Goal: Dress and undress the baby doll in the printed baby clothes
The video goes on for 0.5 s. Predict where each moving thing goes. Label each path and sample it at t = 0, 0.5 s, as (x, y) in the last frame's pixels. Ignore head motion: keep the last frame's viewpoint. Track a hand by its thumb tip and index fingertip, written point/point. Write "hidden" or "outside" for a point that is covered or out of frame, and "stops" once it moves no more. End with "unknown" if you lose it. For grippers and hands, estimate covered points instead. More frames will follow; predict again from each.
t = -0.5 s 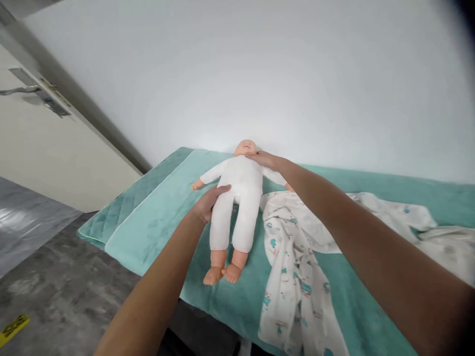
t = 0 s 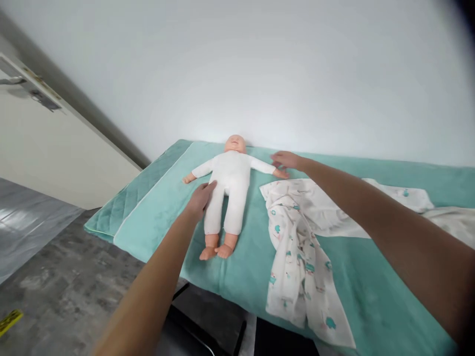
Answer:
white baby pants with teal print: (301, 272) (310, 278)
white baby shirt with teal print: (334, 210) (407, 247)
left hand: (216, 181)/(214, 183) (279, 235)/(290, 213)

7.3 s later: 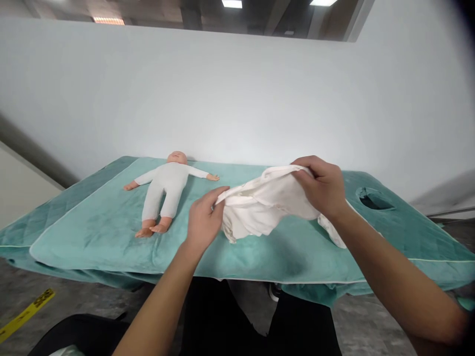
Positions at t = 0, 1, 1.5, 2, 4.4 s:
cream printed baby wrap shirt: (263, 203) (247, 201) (255, 202) (259, 204) (247, 189)
left hand: (221, 197)/(229, 189) (213, 184)/(217, 180) (224, 185)/(235, 179) (239, 194)/(249, 187) unknown
right hand: (298, 172)/(291, 171) (274, 182)/(273, 187) (277, 180)/(268, 176) (299, 184)/(287, 183) (256, 210)/(257, 201)

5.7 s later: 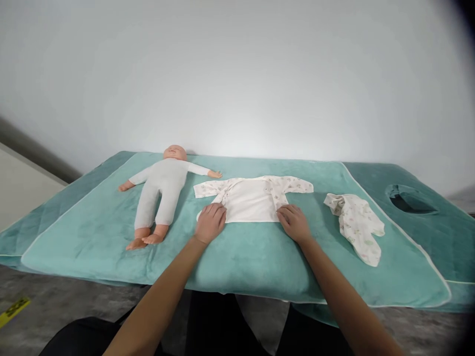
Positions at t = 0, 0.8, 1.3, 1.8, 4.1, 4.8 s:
baby doll: (165, 179) (165, 179) (165, 179) (165, 179) (213, 181) (238, 189)
left hand: (226, 213)/(230, 210) (246, 186)/(247, 178) (247, 186)/(250, 184) unknown
right hand: (281, 212)/(278, 214) (258, 190)/(262, 180) (254, 187)/(250, 185) (244, 196)/(242, 189) (224, 167)/(218, 173) unknown

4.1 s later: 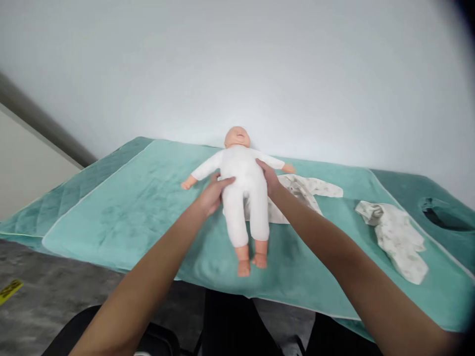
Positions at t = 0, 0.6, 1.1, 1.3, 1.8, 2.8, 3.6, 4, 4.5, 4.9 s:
baby doll: (243, 176) (267, 183) (286, 189) (288, 192) (298, 191) hidden (267, 180) (266, 178) stops
cream printed baby wrap shirt: (286, 198) (286, 198) (257, 202) (257, 203) (264, 202) (261, 197) (250, 186) (250, 182) (248, 179) (250, 174)

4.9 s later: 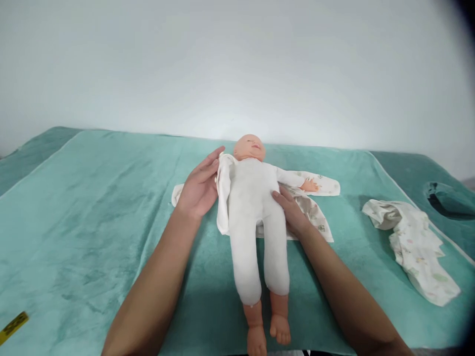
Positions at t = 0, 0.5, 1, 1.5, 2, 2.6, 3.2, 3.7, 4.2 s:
cream printed baby wrap shirt: (225, 193) (241, 210) (242, 205) (235, 198) (242, 213) (238, 205) (239, 207) (241, 188) (245, 184)
left hand: (224, 162)/(226, 148) (236, 186)/(244, 175) (234, 178)/(240, 175) (231, 171)/(234, 164) (249, 187)/(250, 181) (232, 174)/(221, 175) (251, 190)/(245, 188) (247, 230)/(244, 224) (270, 222)/(269, 229)
right hand: (273, 192)/(267, 185) (273, 192)/(267, 185) (273, 192)/(268, 185) (273, 191)/(268, 185) (273, 191)/(267, 186) (237, 160)/(237, 152) (260, 160)/(258, 156) (286, 187)/(293, 193) (281, 202)/(287, 196)

